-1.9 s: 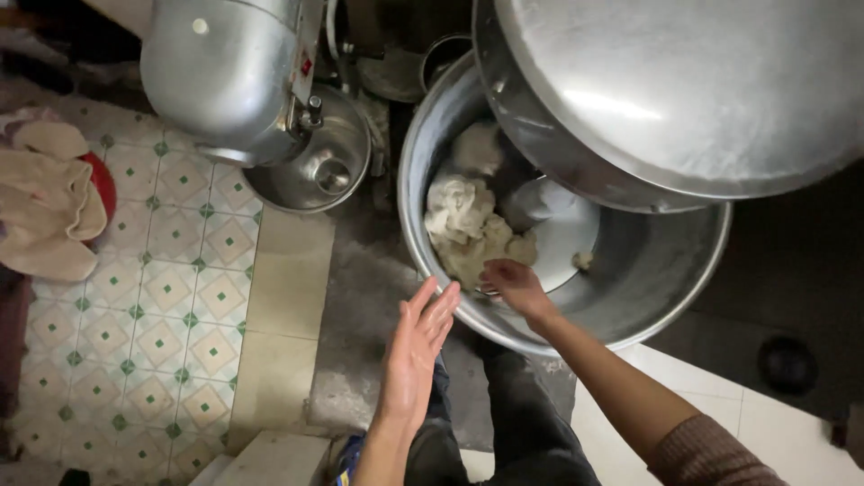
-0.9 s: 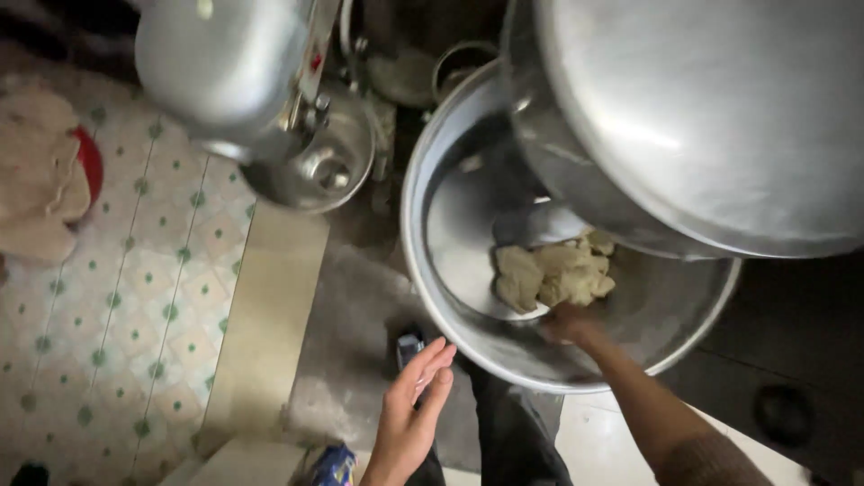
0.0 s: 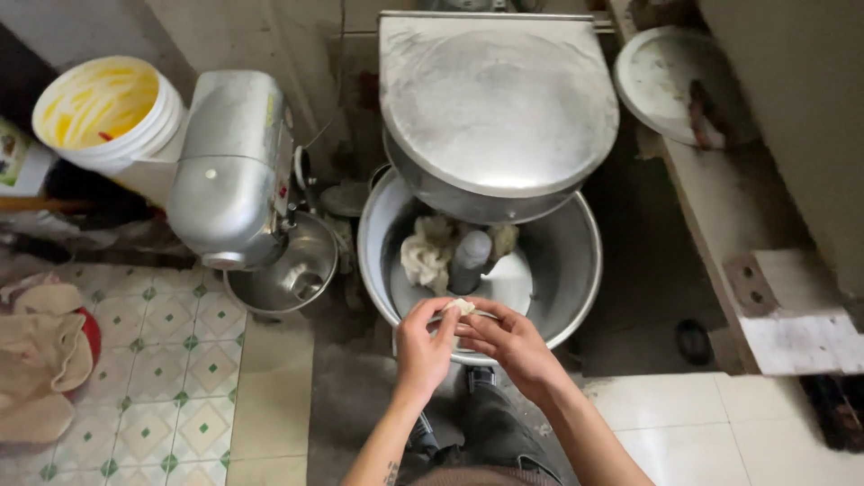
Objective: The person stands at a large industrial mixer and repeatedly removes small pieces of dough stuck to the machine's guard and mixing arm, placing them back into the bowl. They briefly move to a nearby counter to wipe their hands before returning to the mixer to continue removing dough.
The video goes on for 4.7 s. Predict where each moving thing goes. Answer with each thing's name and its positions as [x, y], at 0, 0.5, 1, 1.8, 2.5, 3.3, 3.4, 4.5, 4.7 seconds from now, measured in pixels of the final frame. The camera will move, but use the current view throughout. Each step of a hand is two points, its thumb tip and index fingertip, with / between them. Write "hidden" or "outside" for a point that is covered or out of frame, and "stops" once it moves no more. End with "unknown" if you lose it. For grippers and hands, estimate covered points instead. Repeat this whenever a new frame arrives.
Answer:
small piece of white dough: [462, 308] [508, 328] [559, 381] [524, 298] [524, 276] [511, 287] [492, 300] [492, 287] [492, 288]
left hand: [454, 307]/[458, 305] [506, 331]/[508, 321] [498, 342]/[496, 337] [478, 289]/[482, 273] [523, 275]/[531, 271] [510, 280]/[513, 279] [478, 274]/[480, 275] [487, 281]/[494, 280] [488, 279]/[500, 276]
right hand: [470, 318]/[460, 304] [512, 336]/[507, 332] [553, 382]/[547, 390] [527, 296]/[516, 293] [524, 280]/[521, 283] [509, 293]/[503, 294] [492, 299]/[487, 300] [499, 280]/[495, 283] [494, 285]/[493, 284]

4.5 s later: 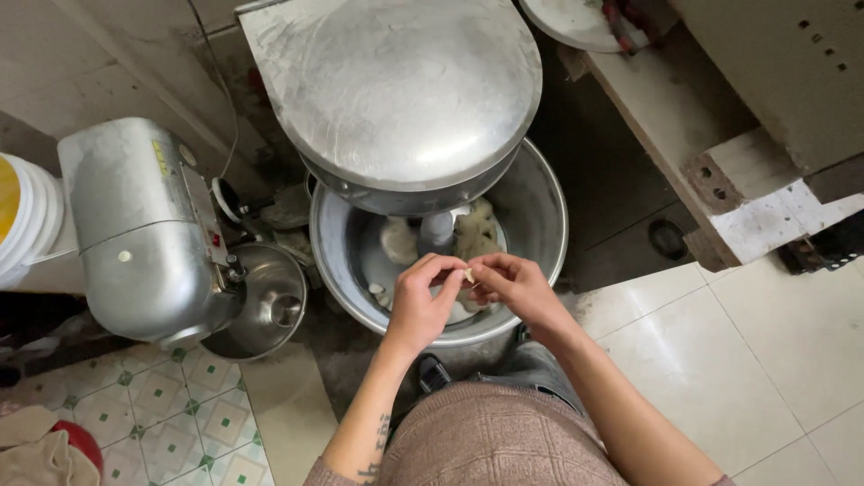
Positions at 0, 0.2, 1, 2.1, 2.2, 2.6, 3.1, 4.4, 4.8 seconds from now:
right hand: [473, 265]/[469, 266] [470, 270]/[468, 267] [468, 275]/[465, 270] [475, 265]/[470, 263] [475, 265]/[472, 259] [474, 266]/[471, 263] [472, 266]/[470, 260] [476, 261]/[472, 248] [476, 261]/[469, 262]

